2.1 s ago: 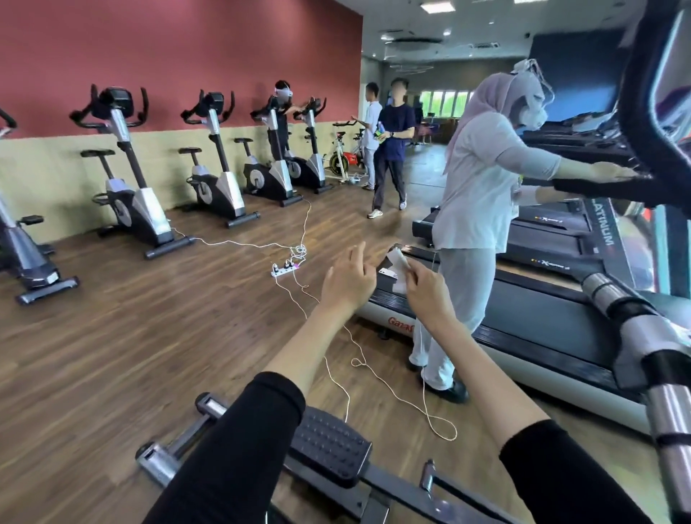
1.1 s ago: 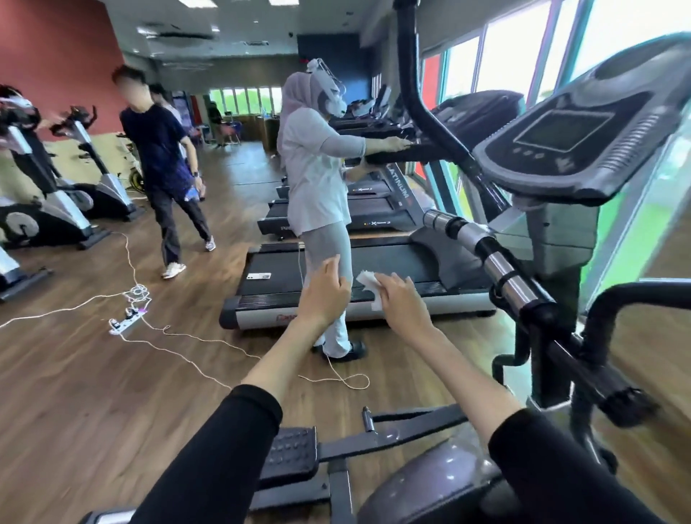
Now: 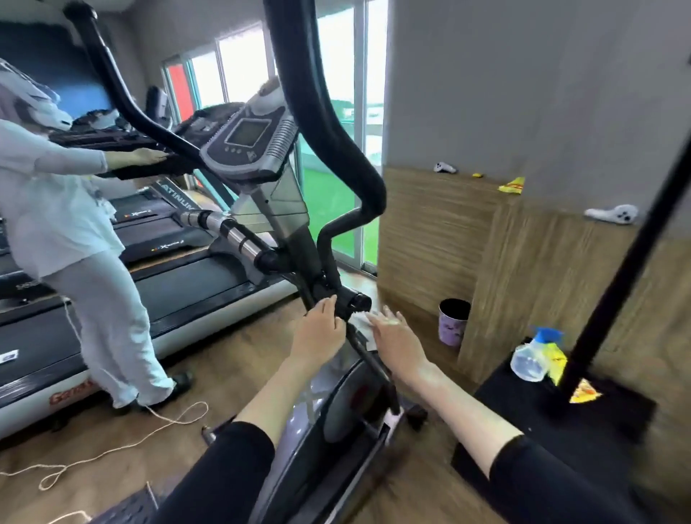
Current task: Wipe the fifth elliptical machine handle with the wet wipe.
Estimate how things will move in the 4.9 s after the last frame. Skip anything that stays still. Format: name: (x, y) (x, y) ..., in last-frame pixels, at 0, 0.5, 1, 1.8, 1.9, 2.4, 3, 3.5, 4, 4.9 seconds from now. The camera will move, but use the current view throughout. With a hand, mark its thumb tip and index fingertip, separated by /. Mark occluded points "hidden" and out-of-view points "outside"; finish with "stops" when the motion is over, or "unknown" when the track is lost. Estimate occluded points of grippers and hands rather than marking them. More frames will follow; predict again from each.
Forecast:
white wet wipe: (363, 326) (511, 329) outside outside outside hidden hidden hidden hidden hidden
left hand: (335, 317)/(332, 295) (483, 312)/(482, 288) (655, 335)/(664, 308) outside outside unknown
right hand: (376, 327)/(366, 304) (530, 337)/(522, 306) outside outside outside unknown

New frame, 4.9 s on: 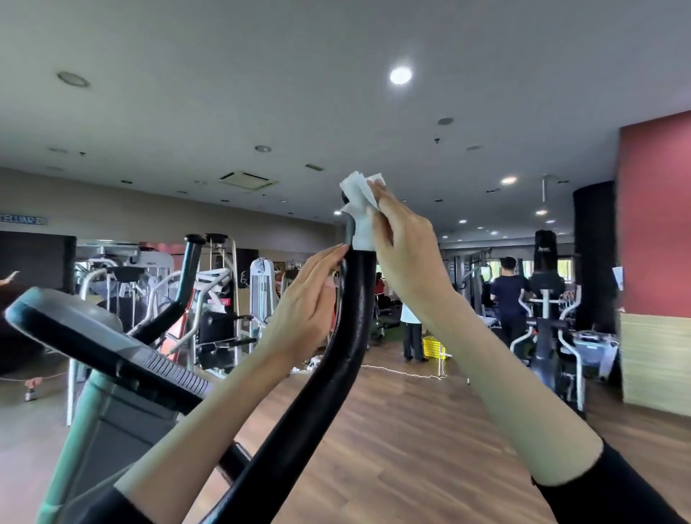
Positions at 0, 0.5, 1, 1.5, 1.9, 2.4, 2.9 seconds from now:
white wet wipe: (362, 205) (348, 189) (345, 192) (346, 213) (354, 197) (345, 213) (353, 229)
left hand: (328, 277)/(346, 246) (327, 277)/(347, 246) (324, 280)/(347, 249) (324, 280)/(346, 248) (325, 299)/(345, 260) (320, 313)/(342, 268) (310, 321)/(345, 282)
right hand: (374, 210)/(368, 181) (357, 183)/(357, 165) (349, 187)/(347, 184) (346, 200)/(350, 203) (346, 187)/(357, 184) (346, 212)/(349, 189) (343, 243)/(343, 228)

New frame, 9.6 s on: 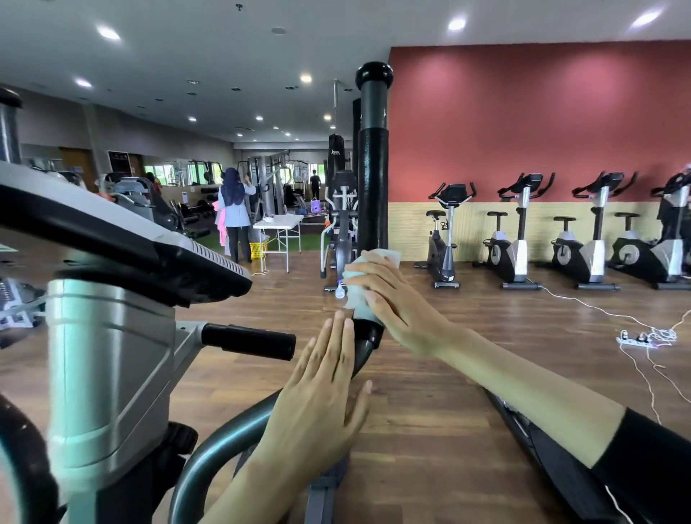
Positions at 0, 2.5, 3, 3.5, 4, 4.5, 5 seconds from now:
white wet wipe: (367, 282) hidden (354, 344) (315, 382) (326, 370) (281, 406) (326, 382)

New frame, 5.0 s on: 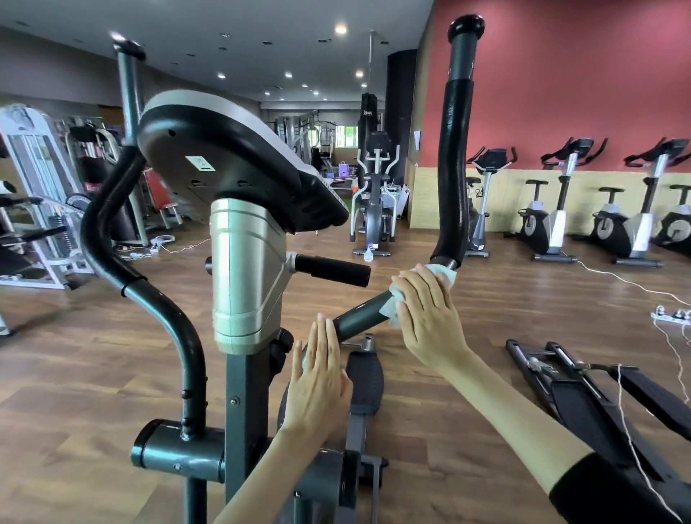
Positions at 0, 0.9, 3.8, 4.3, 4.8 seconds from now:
white wet wipe: (416, 291) (397, 301) (306, 365) (307, 410) (302, 409)
left hand: (336, 373)/(321, 325) (322, 399)/(310, 340) (295, 462)/(273, 411) (290, 480)/(269, 426) (289, 486)/(269, 432)
right hand: (405, 296)/(402, 275) (385, 302)/(390, 283) (298, 374)/(296, 352) (295, 435)/(293, 420) (294, 429)/(290, 399)

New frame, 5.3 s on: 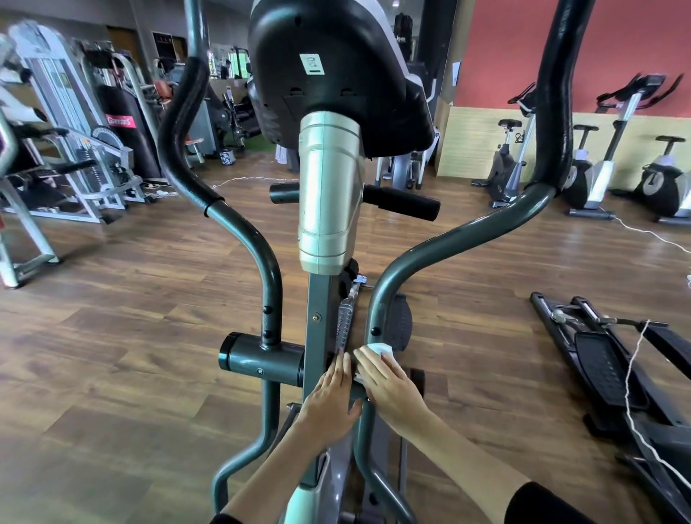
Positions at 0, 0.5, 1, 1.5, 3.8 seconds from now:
white wet wipe: (375, 358) (392, 388) (401, 374) (366, 384) (424, 205)
left hand: (361, 394)/(344, 347) (361, 394)/(345, 348) (360, 393)/(347, 349) (325, 393)/(321, 355) (352, 386)/(346, 345)
right hand: (371, 383)/(360, 361) (387, 399)/(384, 376) (389, 381)/(394, 368) (360, 414)/(362, 376) (440, 227)/(437, 195)

